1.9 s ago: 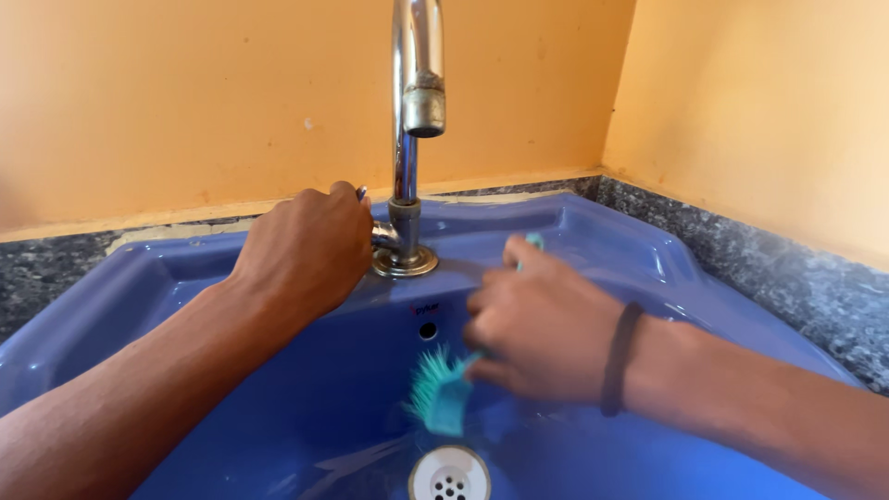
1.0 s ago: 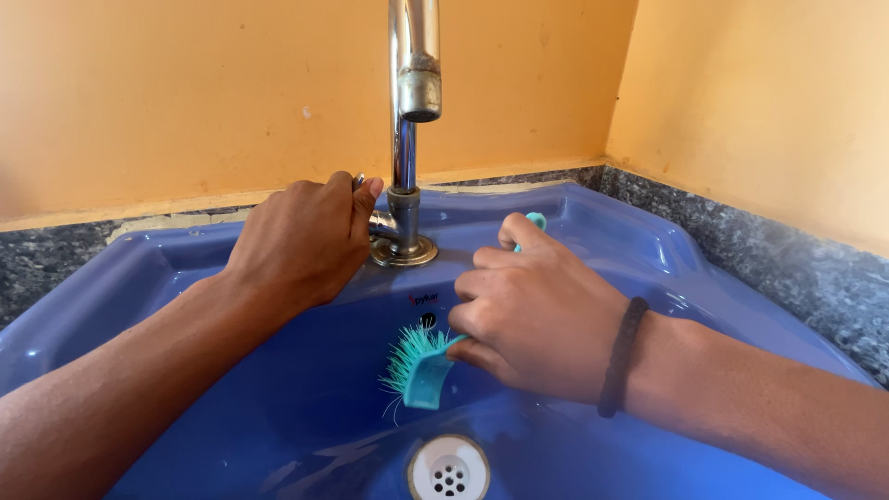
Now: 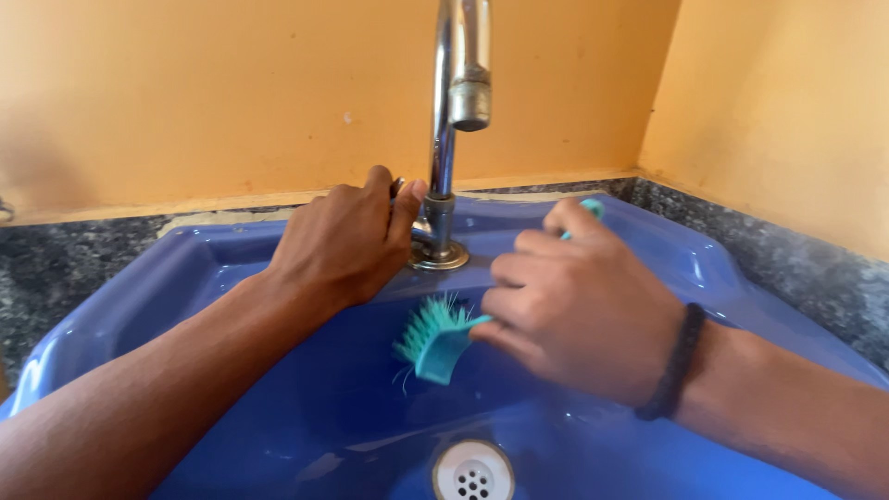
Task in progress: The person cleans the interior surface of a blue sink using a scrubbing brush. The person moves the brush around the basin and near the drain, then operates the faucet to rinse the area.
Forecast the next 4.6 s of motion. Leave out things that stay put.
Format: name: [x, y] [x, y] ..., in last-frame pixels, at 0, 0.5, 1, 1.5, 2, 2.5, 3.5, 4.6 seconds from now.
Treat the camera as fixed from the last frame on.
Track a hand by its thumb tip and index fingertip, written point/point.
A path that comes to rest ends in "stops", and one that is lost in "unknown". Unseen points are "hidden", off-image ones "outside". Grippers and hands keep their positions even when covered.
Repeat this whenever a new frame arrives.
teal scrubbing brush: [464, 329] [473, 359] [472, 378] [467, 337] [467, 337] [466, 376] [464, 340] [487, 392]
left hand: [419, 185]/[380, 212] [422, 188]/[385, 213] [420, 188]/[380, 222] [416, 185]/[381, 227] [426, 188]/[380, 224] [421, 188]/[379, 217] [412, 200]/[397, 215] [413, 202]/[377, 192]
right hand: [480, 352]/[516, 329] [481, 346]/[521, 325] [496, 383]/[531, 366] [480, 355]/[514, 336] [482, 348]/[512, 327] [475, 379]/[502, 358] [474, 354]/[506, 327] [490, 406]/[521, 377]

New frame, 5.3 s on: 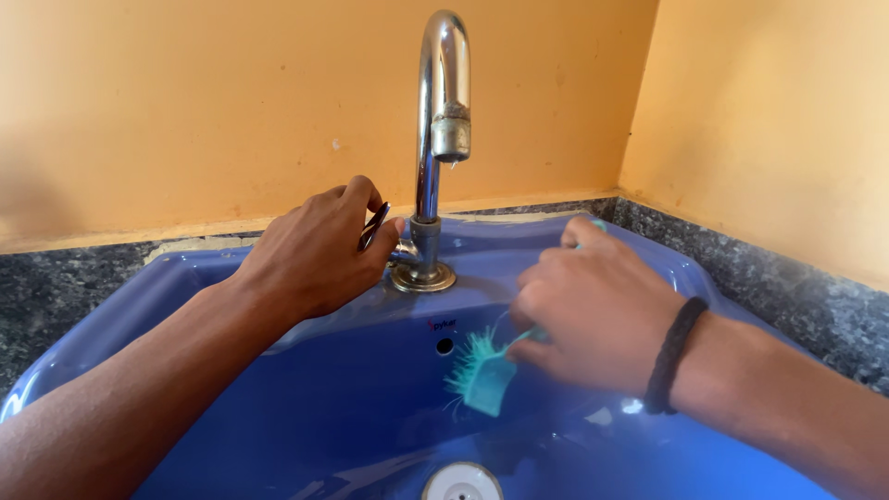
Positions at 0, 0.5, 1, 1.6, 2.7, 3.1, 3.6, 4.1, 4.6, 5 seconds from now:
teal scrubbing brush: [503, 354] [486, 332] [470, 366] [503, 425] [474, 446] [480, 431] [472, 441] [465, 456] [469, 452] [477, 447]
left hand: [397, 224]/[364, 215] [388, 228]/[368, 242] [390, 231]/[365, 242] [387, 235]/[366, 246] [389, 237]/[366, 246] [395, 214]/[364, 247] [397, 213]/[361, 248] [388, 226]/[363, 242] [385, 241]/[377, 246] [384, 234]/[379, 240]
right hand: [522, 359]/[535, 337] [501, 341]/[519, 313] [485, 390]/[517, 365] [513, 408]/[526, 385] [488, 433]/[516, 428] [488, 427]/[510, 415] [484, 436]/[504, 420] [475, 450]/[497, 433] [479, 446]/[497, 426] [489, 427]/[513, 419]

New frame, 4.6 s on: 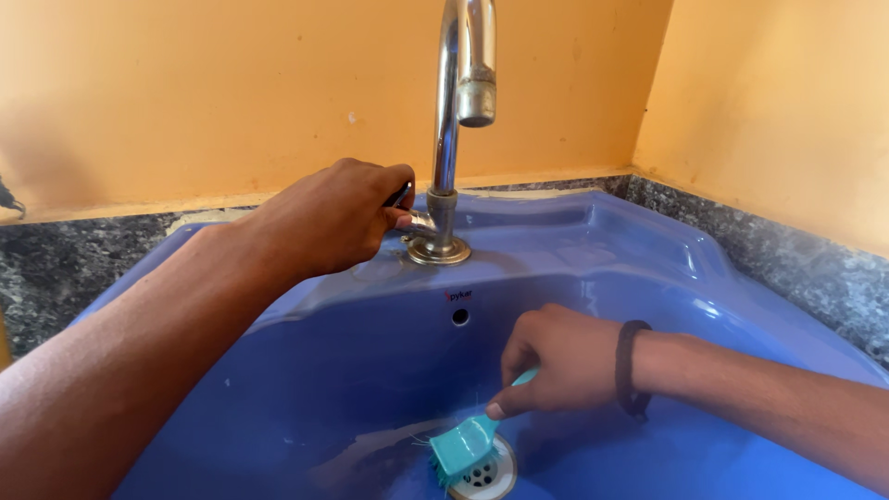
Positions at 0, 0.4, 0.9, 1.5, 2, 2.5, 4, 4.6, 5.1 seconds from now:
teal scrubbing brush: [486, 422] [493, 418] [505, 399] [489, 437] [510, 418] [473, 425] [475, 484] [475, 470] [499, 430]
left hand: [403, 210]/[393, 216] [401, 204]/[396, 210] [432, 211]/[382, 222] [425, 207]/[378, 229] [424, 206]/[378, 230] [428, 213]/[388, 222] [428, 221]/[397, 210] stops
right hand: [496, 416]/[513, 397] [506, 398]/[529, 391] [513, 388]/[541, 391] [503, 416]/[524, 404] [523, 406]/[552, 394] [502, 415]/[494, 400] [484, 487]/[516, 491] [475, 435]/[551, 441] [506, 417]/[539, 388]

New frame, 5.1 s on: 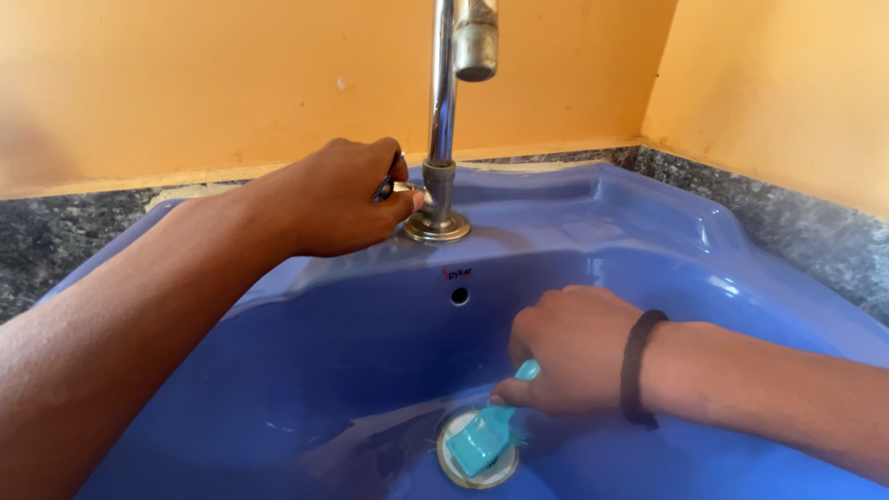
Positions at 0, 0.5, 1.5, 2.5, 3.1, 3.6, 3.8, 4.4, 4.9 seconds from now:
teal scrubbing brush: [499, 415] [476, 421] [500, 418] [485, 394] [469, 431] [456, 461] [442, 440] [469, 493] [465, 489]
right hand: [505, 402]/[540, 372] [479, 394]/[525, 396] [518, 424]/[537, 392] [509, 379]/[533, 360] [481, 440]/[519, 458] [483, 469]/[547, 464] [455, 419]/[500, 422] outside outside

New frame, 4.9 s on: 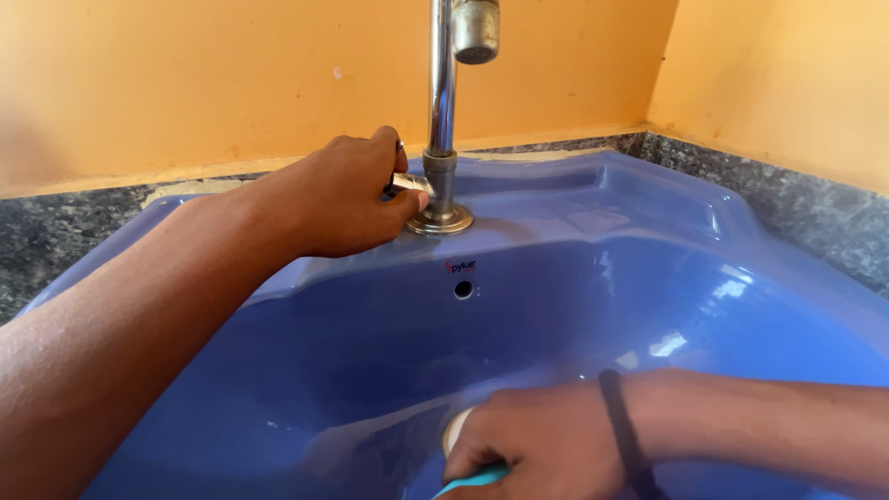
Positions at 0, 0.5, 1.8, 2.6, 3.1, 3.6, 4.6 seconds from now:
teal scrubbing brush: [475, 481] [493, 479] [496, 452] [515, 405] [520, 399] [524, 402] [509, 413]
right hand: outside [485, 498]/[516, 498] [550, 471]/[553, 459] [556, 408]/[560, 380] [571, 373]/[570, 364] [578, 370]/[581, 365] [566, 379]/[569, 369]

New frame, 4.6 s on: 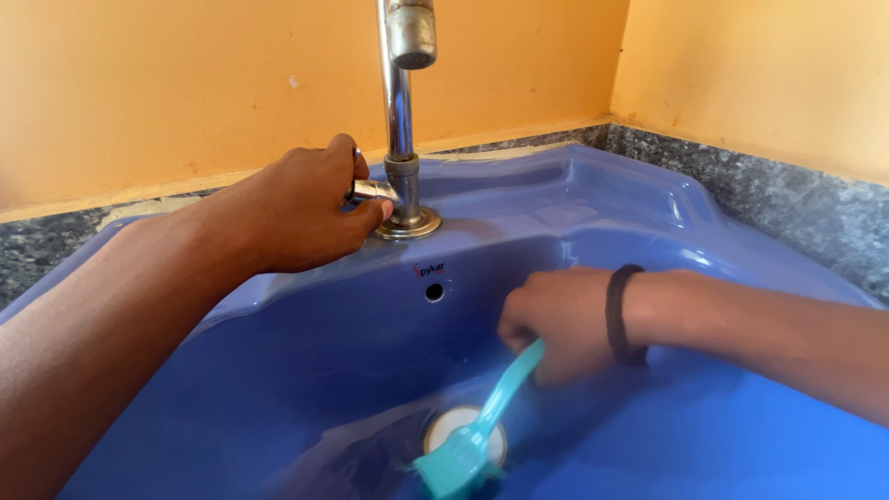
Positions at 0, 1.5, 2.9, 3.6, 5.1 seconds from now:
teal scrubbing brush: [488, 418] [474, 440] [484, 389] [484, 379] [491, 377]
right hand: [542, 380]/[545, 369] [472, 482]/[480, 466] [494, 401]/[500, 368] [502, 385]/[514, 359] [505, 389]/[522, 366]

